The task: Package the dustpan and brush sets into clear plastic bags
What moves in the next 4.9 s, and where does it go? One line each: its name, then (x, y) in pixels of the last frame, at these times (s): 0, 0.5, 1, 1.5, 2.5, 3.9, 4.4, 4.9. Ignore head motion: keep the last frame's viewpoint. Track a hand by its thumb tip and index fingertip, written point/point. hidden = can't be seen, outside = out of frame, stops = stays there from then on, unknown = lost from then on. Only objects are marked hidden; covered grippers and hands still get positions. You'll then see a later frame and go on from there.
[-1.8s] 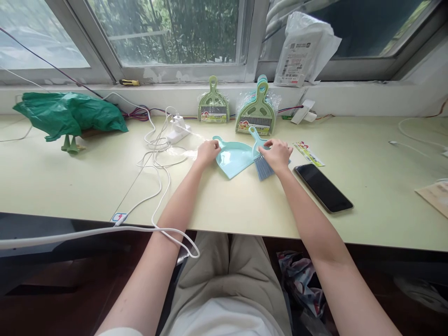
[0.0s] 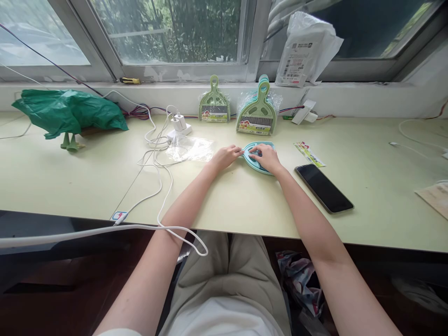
light blue dustpan: (258, 159) (257, 159) (259, 160) (255, 153) (244, 146) (239, 144) (239, 144) (246, 143)
light blue hand brush: (257, 158) (256, 158) (258, 159) (255, 152) (243, 145) (239, 143) (238, 143) (245, 141)
yellow printed label card: (309, 154) (309, 154) (309, 154) (309, 154) (274, 149) (278, 153) (263, 145) (250, 152)
left hand: (236, 155)/(243, 153) (235, 156)/(241, 156) (237, 152)/(245, 149) (253, 149)/(255, 139) (237, 146)/(235, 143) (232, 145)/(230, 142) (234, 145)/(231, 143) (243, 149)/(237, 143)
right hand: (250, 155)/(250, 154) (250, 156)/(249, 154) (250, 153)/(251, 152) (257, 141)/(261, 144) (275, 150)/(274, 151) (267, 152)/(274, 146) (261, 139)/(259, 134) (239, 152)/(247, 140)

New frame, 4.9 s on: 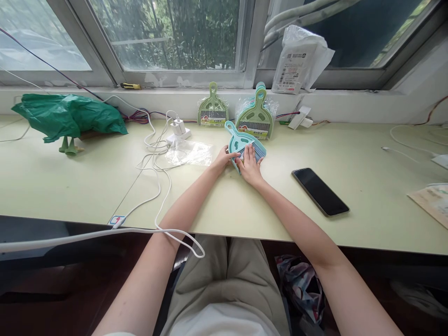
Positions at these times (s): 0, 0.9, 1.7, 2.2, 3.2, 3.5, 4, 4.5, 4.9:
yellow printed label card: (248, 157) (249, 169) (254, 165) (248, 158) (249, 149) stops
right hand: (237, 157)/(244, 144) (254, 151)/(252, 145) (259, 155)/(263, 156) (256, 154)/(261, 154) (261, 143)/(262, 145) (249, 150)/(250, 148) (249, 151)/(250, 149) (249, 151)/(250, 149) (253, 148)/(251, 149)

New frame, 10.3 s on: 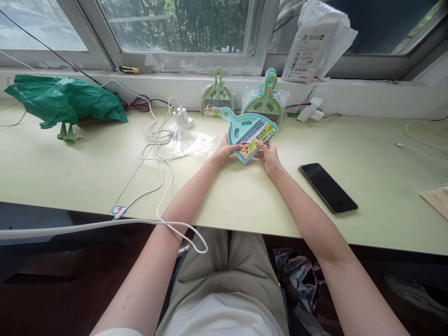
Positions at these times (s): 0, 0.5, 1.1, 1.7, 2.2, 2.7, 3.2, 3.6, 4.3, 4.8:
clear plastic bag: (194, 144) (194, 144) (194, 144) (194, 144) (194, 144) (191, 143) (214, 130) (213, 131) (213, 130) (215, 129)
left hand: (244, 147)/(239, 134) (245, 148)/(241, 134) (245, 148)/(242, 134) (242, 149)/(241, 137) (243, 143)/(241, 137) (219, 141)/(220, 130) (221, 143)/(225, 146) (219, 145)/(224, 142) (221, 146)/(225, 147) (216, 145)/(220, 147)

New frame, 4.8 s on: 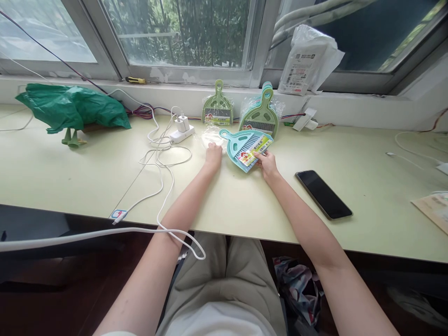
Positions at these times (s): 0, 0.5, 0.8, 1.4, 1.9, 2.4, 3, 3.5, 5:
light blue dustpan: (247, 148) (245, 150) (245, 149) (249, 147) (251, 144) (254, 139) (252, 139) (254, 138) (255, 137)
light blue hand brush: (245, 146) (242, 148) (243, 148) (247, 144) (249, 141) (252, 136) (251, 136) (253, 135) (254, 134)
yellow printed label card: (253, 152) (252, 153) (252, 152) (256, 151) (257, 150) (259, 147) stops
clear plastic bag: (216, 136) (210, 129) (214, 122) (217, 115) (236, 115) (244, 108) (245, 120) (250, 120) (256, 124)
left hand: (216, 152)/(220, 154) (216, 148)/(219, 137) (221, 146)/(224, 139) (217, 147)/(220, 131) (225, 148)/(238, 134) (224, 131)/(204, 124) (240, 140)/(241, 139) (249, 151)/(250, 150) (250, 153)/(247, 145)

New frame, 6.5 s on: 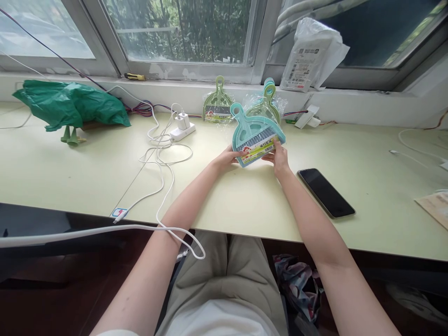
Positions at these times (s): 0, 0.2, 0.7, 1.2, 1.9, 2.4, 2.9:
yellow printed label card: (259, 149) (259, 150) (259, 149) (257, 146) (262, 142) stops
left hand: (248, 154)/(248, 146) (248, 154)/(248, 147) (248, 153)/(247, 146) (246, 151)/(245, 144) (252, 147)/(243, 140) (249, 142)/(248, 140) (249, 148)/(246, 140)
right hand: (274, 136)/(268, 145) (275, 136)/(269, 146) (273, 137)/(267, 145) (255, 149)/(260, 145) (259, 147)/(265, 143) stops

